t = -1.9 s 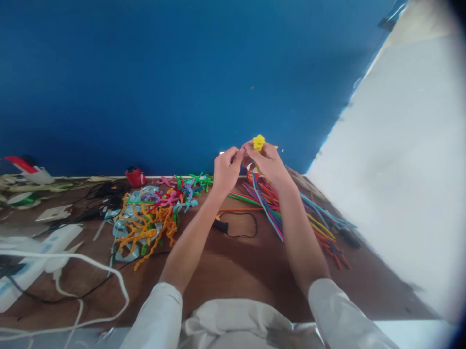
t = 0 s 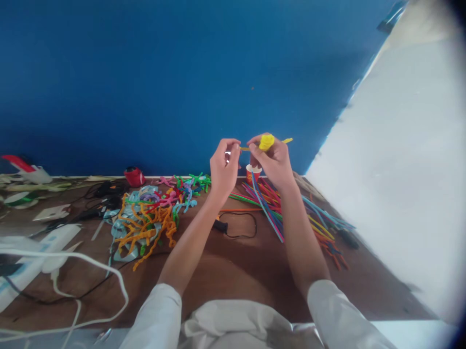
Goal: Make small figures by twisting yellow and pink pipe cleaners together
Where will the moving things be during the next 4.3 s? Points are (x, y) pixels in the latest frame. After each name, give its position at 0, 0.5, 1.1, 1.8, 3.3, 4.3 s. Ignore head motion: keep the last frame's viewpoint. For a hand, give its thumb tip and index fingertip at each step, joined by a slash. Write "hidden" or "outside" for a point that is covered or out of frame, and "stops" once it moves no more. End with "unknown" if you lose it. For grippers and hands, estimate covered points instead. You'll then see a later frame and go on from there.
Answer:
left hand: (238, 144)/(241, 146) (238, 150)/(243, 150) (255, 161)/(257, 160) (241, 148)/(237, 164) (245, 152)/(247, 156) (241, 150)/(243, 158)
right hand: (250, 144)/(250, 148) (248, 145)/(248, 149) (261, 142)/(260, 145) (249, 151)/(249, 155) stops

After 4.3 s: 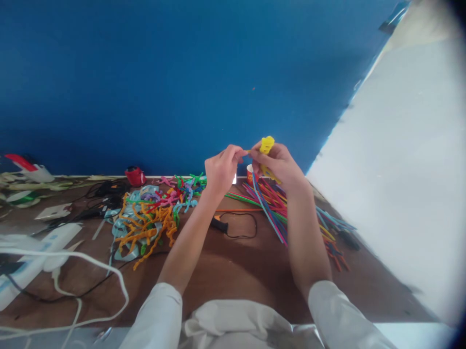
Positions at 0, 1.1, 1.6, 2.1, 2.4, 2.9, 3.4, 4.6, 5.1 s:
yellow pipe cleaner figure: (265, 153) (256, 148) (248, 152) (225, 159) (214, 162) (217, 164) (230, 156) (207, 163) (174, 186)
left hand: (242, 151)/(243, 159) (231, 136)/(240, 161) (240, 145)/(244, 160) (223, 163)/(222, 172) (213, 157)/(212, 168) (222, 160)/(223, 164) (224, 167)/(225, 163) (206, 167)/(200, 174) unknown
right hand: (250, 153)/(252, 157) (247, 146)/(246, 150) (247, 144)/(240, 145) unknown

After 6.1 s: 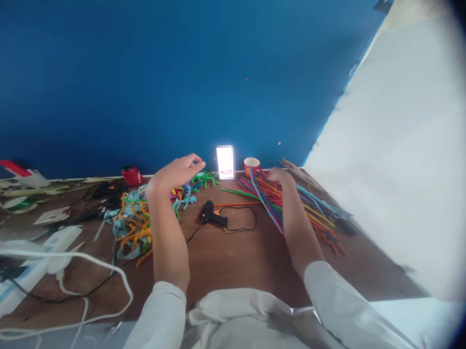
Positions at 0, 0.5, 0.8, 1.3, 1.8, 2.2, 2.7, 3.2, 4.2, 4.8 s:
pink pipe cleaner: hidden (263, 133) (247, 141) (239, 147) (225, 144) (218, 147) (230, 155) (240, 165) (233, 153) (236, 153)
pink pipe cleaner: hidden (265, 133) (248, 141) (241, 147) (242, 141) (270, 127) (241, 147) (232, 155) (223, 152) (222, 155)
left hand: (206, 164)/(203, 165) (221, 164)/(219, 164) (234, 164)/(234, 167) (230, 166)/(229, 172) (229, 142)/(229, 156) (222, 146)/(224, 156) (236, 159)/(237, 161) (241, 171)/(240, 175) (235, 151)/(241, 159) (236, 155)/(241, 164)
right hand: (268, 181)/(269, 180) (261, 134)/(259, 138) (247, 134)/(250, 130) (244, 131)/(246, 138) (240, 134)/(242, 141) (273, 120)/(260, 123) (238, 138)/(233, 138) (228, 153)/(230, 154) (243, 142)/(241, 144) (241, 142)/(242, 147)

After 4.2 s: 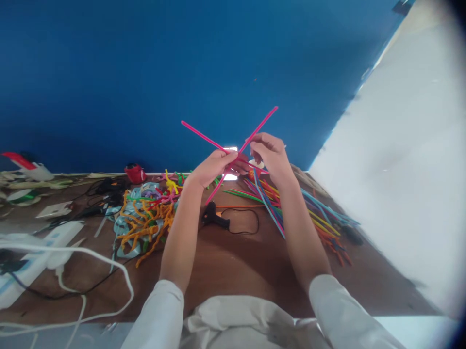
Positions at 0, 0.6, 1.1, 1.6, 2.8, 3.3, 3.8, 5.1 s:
pink pipe cleaner: (240, 154) (242, 154) (245, 151) (245, 151) (234, 147) (231, 147) (237, 152) (237, 152)
left hand: (241, 152)/(248, 161) (242, 156)/(247, 166) (242, 155)/(246, 165) (242, 156)/(246, 165) (238, 146)/(241, 156) (234, 145)/(239, 151) (240, 151)/(244, 152) (239, 148)/(246, 153)
right hand: (250, 144)/(248, 145) (248, 143)/(249, 148) (252, 140)/(253, 145) (252, 139)/(253, 144) (271, 127)/(243, 144) (234, 149)/(235, 146) (243, 149)/(243, 150) (235, 155)/(238, 156)

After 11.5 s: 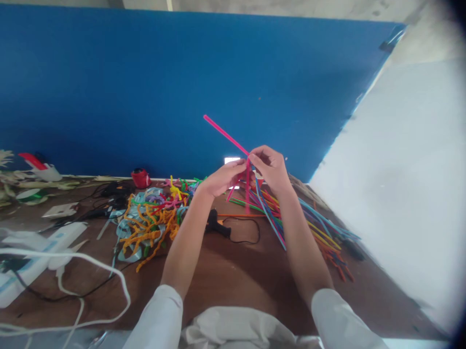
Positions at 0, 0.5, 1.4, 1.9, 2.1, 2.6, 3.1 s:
pink pipe cleaner: (249, 159) (249, 158) (231, 154) (230, 154) (228, 153) (224, 151) (223, 151)
pink pipe cleaner: (247, 155) (246, 155) (226, 152) (226, 154) (224, 152) (221, 150) (222, 149)
left hand: (251, 165)/(253, 168) (251, 156)/(251, 165) (232, 152)/(233, 158) (232, 154)/(228, 162) (229, 153)/(228, 160) (222, 151)/(226, 159) (224, 149)/(228, 158)
right hand: (250, 155)/(251, 159) (250, 157)/(249, 160) (269, 162)/(265, 162) (277, 156)/(272, 153) (278, 156)/(273, 152) (272, 159)/(268, 154) (238, 178)/(234, 170)

